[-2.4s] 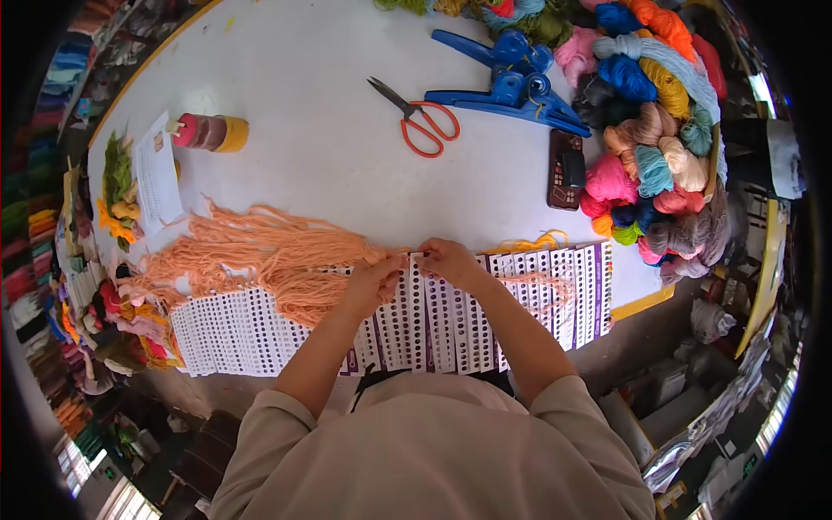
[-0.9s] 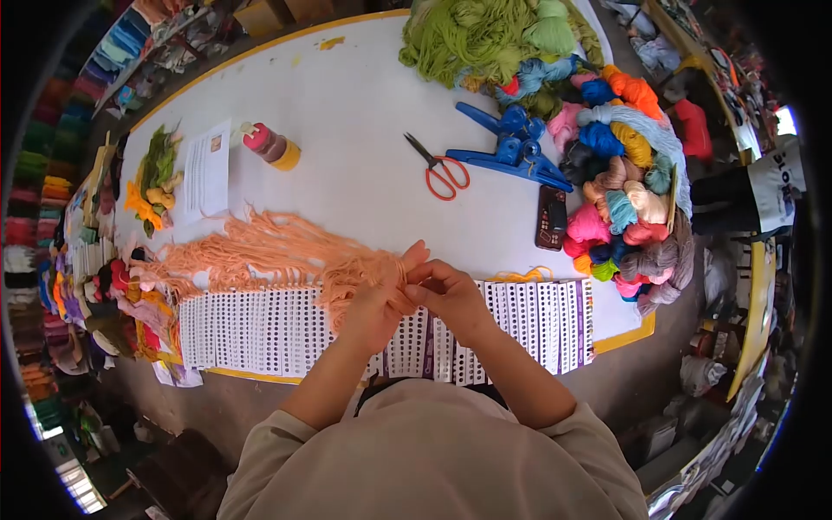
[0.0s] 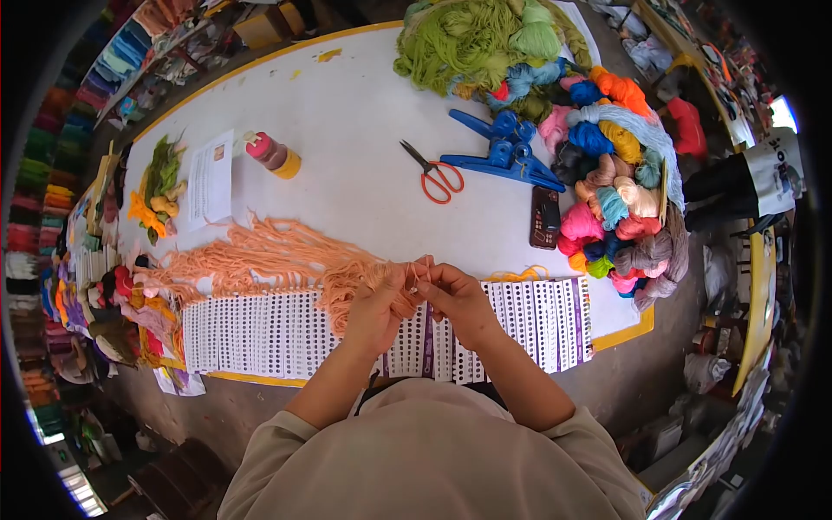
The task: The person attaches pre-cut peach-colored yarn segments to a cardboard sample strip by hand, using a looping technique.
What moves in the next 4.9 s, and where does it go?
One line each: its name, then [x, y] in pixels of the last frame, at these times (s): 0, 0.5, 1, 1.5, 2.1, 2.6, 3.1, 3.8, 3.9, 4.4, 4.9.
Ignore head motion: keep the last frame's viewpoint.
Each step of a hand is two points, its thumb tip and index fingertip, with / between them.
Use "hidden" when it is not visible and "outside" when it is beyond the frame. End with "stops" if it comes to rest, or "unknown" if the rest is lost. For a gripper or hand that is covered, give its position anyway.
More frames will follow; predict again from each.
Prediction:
bundle of peach yarn: [348, 285] [352, 283] [347, 283] [326, 284] [343, 275] [348, 267] [335, 270] [377, 261] [370, 269] stops
peach yarn segment: hidden hidden [487, 271] [561, 328] [526, 294] [526, 292] [389, 262] hidden hidden hidden hidden
white perforated cardboard sample strip: [416, 344] [416, 344] [416, 344] [416, 344] [446, 314] [447, 311] [447, 310] [460, 331] stops
left hand: [393, 267]/[421, 270] [403, 269]/[434, 267] [280, 252]/[293, 248] [302, 262]/[312, 261] [432, 278]/[437, 281] [432, 278]/[438, 278] [298, 231]/[298, 240] [386, 261]/[417, 252] [403, 265]/[435, 256] [412, 268]/[445, 265] [416, 266]/[445, 259]
right hand: [423, 283]/[419, 284] [423, 285]/[417, 283] [569, 268]/[562, 269] [586, 283]/[582, 275] [442, 275]/[443, 274] [440, 282]/[439, 279] [444, 276]/[443, 283] [431, 281]/[434, 275] [423, 290]/[426, 281] [432, 284]/[429, 281] [432, 281]/[435, 279]

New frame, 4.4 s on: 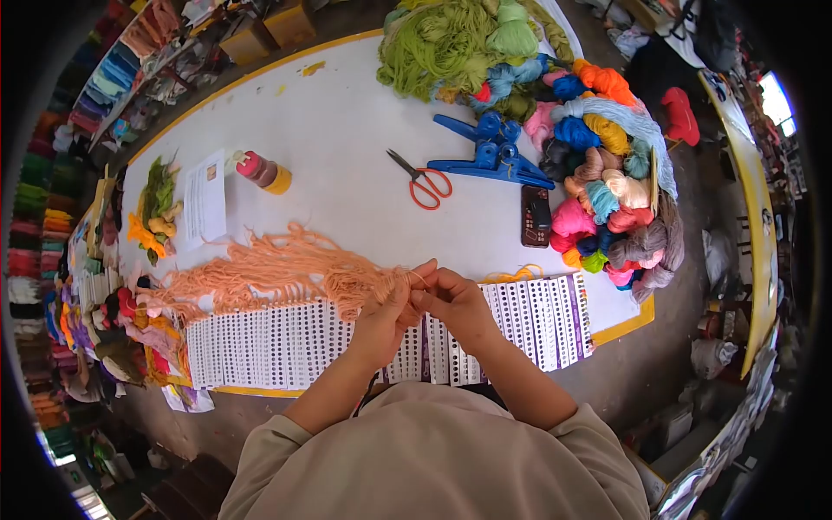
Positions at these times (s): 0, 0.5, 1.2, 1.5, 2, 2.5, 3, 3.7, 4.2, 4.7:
bundle of peach yarn: [351, 285] [351, 283] [351, 282] [352, 283] [353, 280] [358, 279] [258, 278] [328, 276] [335, 270] [344, 275]
peach yarn segment: hidden hidden hidden hidden hidden [463, 265] [620, 326] [530, 303] [530, 306] [395, 285]
white perforated cardboard sample strip: [438, 351] [438, 351] [438, 351] [438, 351] [438, 351] [438, 351] [438, 351] [452, 319] [447, 320] [443, 320]
left hand: [396, 279]/[429, 272] [400, 276]/[430, 267] [393, 274]/[425, 262] [406, 279]/[428, 266] [398, 273]/[422, 262] [323, 253]/[342, 253] [188, 265]/[197, 263] [436, 284]/[440, 291] [426, 287]/[429, 284] [358, 265]/[359, 274]
right hand: [417, 292]/[415, 289] [418, 289]/[421, 287] [416, 292]/[414, 289] [422, 286]/[419, 288] [428, 279]/[425, 285] [513, 262]/[508, 265] [672, 299]/[671, 299] [449, 281]/[450, 281] [444, 287]/[443, 287] [445, 283]/[446, 288]

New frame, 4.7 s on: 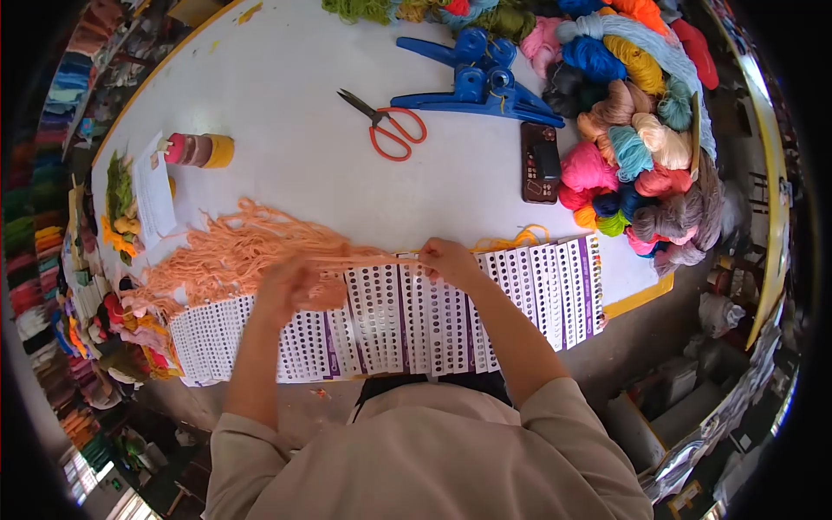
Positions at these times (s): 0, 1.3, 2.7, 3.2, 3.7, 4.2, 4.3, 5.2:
bundle of peach yarn: [286, 273] [192, 329] [220, 407] [220, 419] [228, 413] [226, 410] [228, 410] [286, 310]
peach yarn segment: [364, 259] [304, 201] stops
white perforated cardboard sample strip: [419, 313] [416, 309] [433, 297] stops
left hand: [302, 257]/[305, 268] [114, 361]/[134, 352] [309, 434]/[317, 433] [271, 429]/[305, 433] [295, 424]/[321, 429] [284, 417]/[310, 422] [284, 415]/[312, 421] [201, 288]/[206, 299]
right hand: [423, 257]/[425, 262] [418, 257]/[418, 260] [330, 439]/[332, 439] [337, 441]/[340, 433] [337, 434]/[335, 420] [337, 426]/[338, 417] [337, 422]/[340, 414] [614, 300]/[605, 299]

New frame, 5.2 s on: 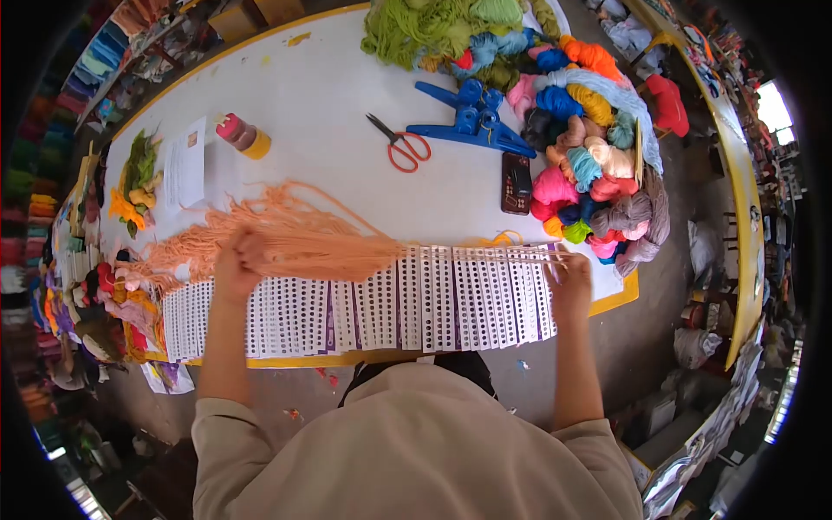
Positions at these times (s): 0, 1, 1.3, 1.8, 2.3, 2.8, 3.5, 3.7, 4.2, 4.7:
bundle of peach yarn: [312, 256] [327, 241] [332, 238] [331, 242] [304, 226] [324, 239] [298, 250] [301, 251] [306, 251] [312, 249]
peach yarn segment: [487, 253] [523, 260] [523, 258] [524, 261] [371, 226] hidden hidden hidden hidden hidden
white perforated cardboard sample strip: [426, 299] [422, 319] [422, 321] [422, 322] [405, 316] [413, 310] stops
left hand: [242, 224]/[246, 231] [424, 245]/[426, 253] [428, 248]/[429, 252] [430, 258]/[433, 254] [259, 194]/[264, 200] [341, 229]/[367, 212] [330, 235]/[371, 235] [334, 236]/[378, 231] [343, 227]/[385, 235] [377, 241]/[403, 229]
right hand: [574, 257]/[568, 257] [436, 244]/[437, 246] [433, 245]/[432, 248] [433, 251]/[430, 250] [431, 246]/[431, 252] [401, 244]/[400, 234] [392, 241]/[392, 246] [380, 254]/[381, 254] [402, 244]/[399, 245] [397, 250]/[393, 251]

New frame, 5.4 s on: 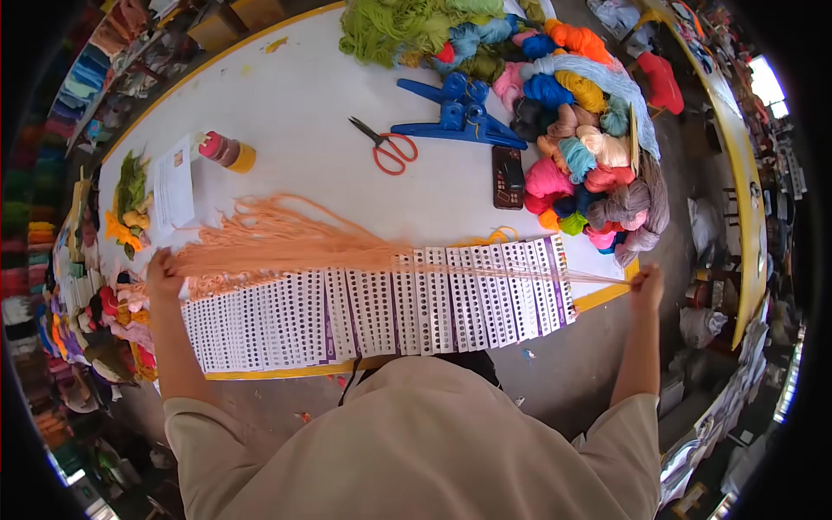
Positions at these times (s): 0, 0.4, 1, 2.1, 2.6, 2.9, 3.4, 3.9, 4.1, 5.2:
bundle of peach yarn: [266, 257] [297, 244] [337, 243] stops
peach yarn segment: [533, 274] [562, 268] [530, 257] stops
white perforated cardboard sample strip: [408, 304] [408, 304] [432, 317] [425, 316] [422, 313] stops
left hand: [158, 248]/[164, 243] [366, 243]/[375, 247] [434, 247]/[437, 251] [428, 247]/[427, 239] [413, 250]/[414, 252] [409, 242]/[409, 258] [417, 250]/[414, 252] [412, 248]/[411, 251] [412, 245]/[413, 252] [413, 255]/[411, 256]
right hand: [651, 266]/[649, 268] [509, 250]/[507, 245] [439, 246]/[439, 250] stops

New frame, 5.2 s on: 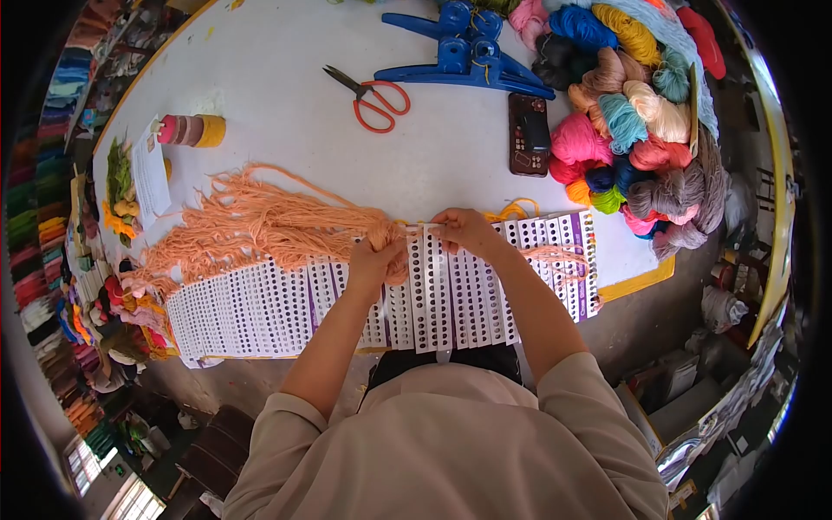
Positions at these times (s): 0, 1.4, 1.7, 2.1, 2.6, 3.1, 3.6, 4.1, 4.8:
bundle of peach yarn: [309, 233] [166, 275] [84, 401] [229, 389] [233, 381] [220, 399] [233, 391] [249, 382] [294, 269]
peach yarn segment: [551, 255] [334, 233] hidden hidden hidden hidden hidden hidden hidden
left hand: [401, 240]/[400, 240] [59, 310]/[63, 285] unknown
right hand: [433, 230]/[433, 229] [432, 233]/[435, 228] [428, 242]/[438, 218] [315, 384]/[311, 370] [307, 409]/[310, 400] [319, 400]/[315, 389] [327, 389]/[324, 380] [332, 394]/[334, 390] [632, 286]/[623, 288]

